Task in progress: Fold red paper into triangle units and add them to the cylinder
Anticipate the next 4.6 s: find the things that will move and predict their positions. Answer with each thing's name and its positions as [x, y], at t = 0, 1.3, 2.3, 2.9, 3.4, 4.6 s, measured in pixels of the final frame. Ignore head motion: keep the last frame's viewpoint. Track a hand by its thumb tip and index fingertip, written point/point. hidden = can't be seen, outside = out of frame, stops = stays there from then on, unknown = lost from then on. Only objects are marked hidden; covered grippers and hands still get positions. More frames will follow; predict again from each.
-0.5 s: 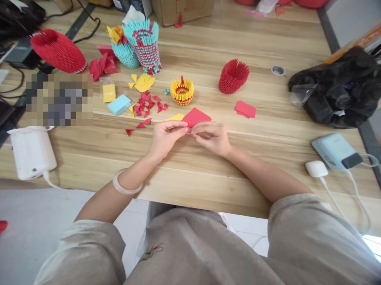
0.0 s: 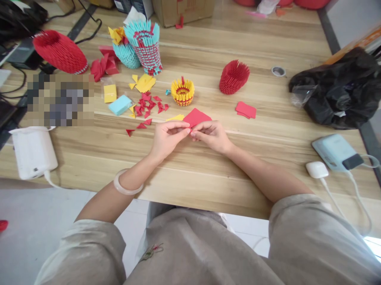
left hand: [193, 130]/[190, 126] [190, 132]/[194, 130] [195, 138]/[195, 130] [196, 133]/[189, 125] [190, 136]/[189, 135] [194, 130]/[192, 126]
right hand: [189, 135]/[192, 136] [194, 131]/[194, 130] [193, 133]/[197, 133] [192, 132]/[194, 131] [190, 137]/[191, 135] [193, 132]/[194, 127]

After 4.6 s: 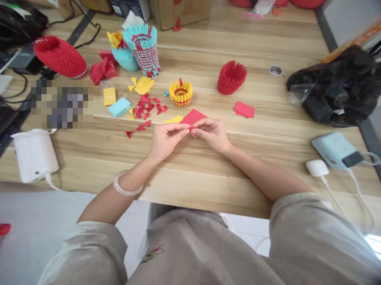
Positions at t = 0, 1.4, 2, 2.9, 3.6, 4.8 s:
right hand: [192, 133]/[193, 128] [193, 132]/[194, 132] [192, 132]/[206, 141] [196, 137]/[209, 140] [194, 136]/[206, 144] [193, 130]/[194, 133]

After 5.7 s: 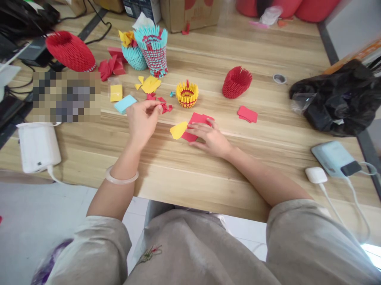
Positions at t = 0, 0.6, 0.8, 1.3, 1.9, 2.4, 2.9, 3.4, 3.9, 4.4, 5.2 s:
red paper slip: [195, 127] [195, 126] [194, 131] [194, 137] stops
left hand: [161, 106]/[162, 105] [186, 127]/[189, 126] [188, 132]/[192, 129] [196, 134]/[192, 129] [193, 132]/[195, 129] [194, 132]/[193, 126] [194, 133]/[195, 127] [195, 134]/[196, 129] [196, 134]/[195, 129] [194, 131]/[193, 127] [189, 131]/[190, 131]
right hand: [190, 143]/[186, 132] [194, 134]/[197, 135] [194, 135]/[199, 136] [198, 127]/[200, 129] [197, 131]/[199, 129] [200, 127]/[198, 131] [199, 127]/[200, 133] [201, 126]/[200, 134] [199, 130]/[202, 136] [195, 133]/[197, 138] [198, 132]/[198, 134]

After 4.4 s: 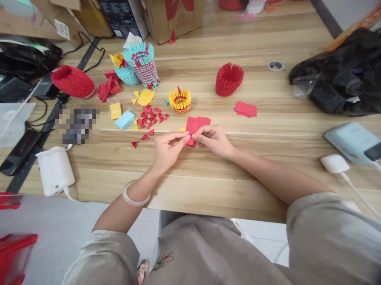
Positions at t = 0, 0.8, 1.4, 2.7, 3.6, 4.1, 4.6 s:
right hand: [191, 139]/[194, 143] [194, 137]/[196, 139] [193, 140]/[197, 142] [193, 138]/[196, 132] [192, 142]/[193, 134] [192, 142]/[192, 134] [195, 135]/[195, 135]

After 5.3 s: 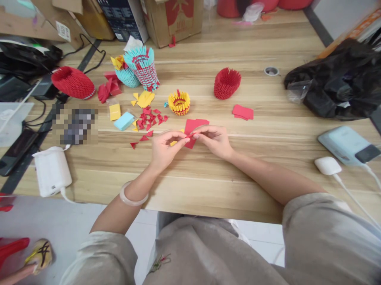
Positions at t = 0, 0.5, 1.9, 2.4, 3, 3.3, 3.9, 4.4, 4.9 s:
red paper slip: [191, 138] [191, 138] [190, 142] [188, 140] [186, 143] [184, 143] [185, 144] [190, 142] [191, 144]
left hand: [190, 140]/[186, 139] [190, 141]/[186, 140] [193, 142]/[190, 142] [189, 138]/[188, 133] [188, 139]/[189, 142] [188, 138]/[188, 140] [189, 137]/[188, 141] [189, 139]/[191, 142] [190, 145]/[191, 148]
right hand: [194, 137]/[194, 136] [194, 137]/[192, 136] [191, 142]/[193, 139] [192, 141]/[190, 136] [195, 142]/[190, 141] [195, 145]/[188, 145] [194, 146]/[186, 146] [191, 140]/[190, 141] [192, 138]/[194, 142]

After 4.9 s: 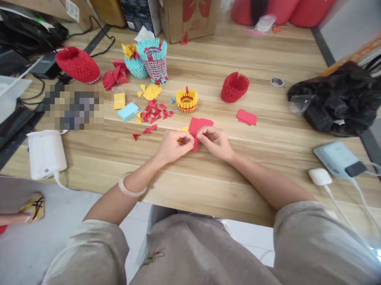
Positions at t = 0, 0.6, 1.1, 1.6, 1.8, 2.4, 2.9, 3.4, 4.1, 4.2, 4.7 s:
red paper slip: [195, 142] [190, 137] [194, 134] [197, 135] [197, 135] [197, 137] [192, 138] [195, 138] stops
left hand: [194, 142]/[195, 145] [193, 131]/[190, 133] [194, 135]/[193, 129] [197, 137]/[196, 131] [197, 138]/[196, 131] [197, 138]/[194, 135] [190, 135]/[181, 128] [194, 139]/[193, 137] [195, 136]/[195, 133] stops
right hand: [197, 136]/[198, 140] [196, 144]/[190, 142] [198, 137]/[195, 137] [199, 133]/[202, 135] [200, 132]/[202, 135] [199, 134]/[204, 135] [202, 129]/[197, 138] [196, 136]/[198, 138] [199, 134]/[199, 133] stops

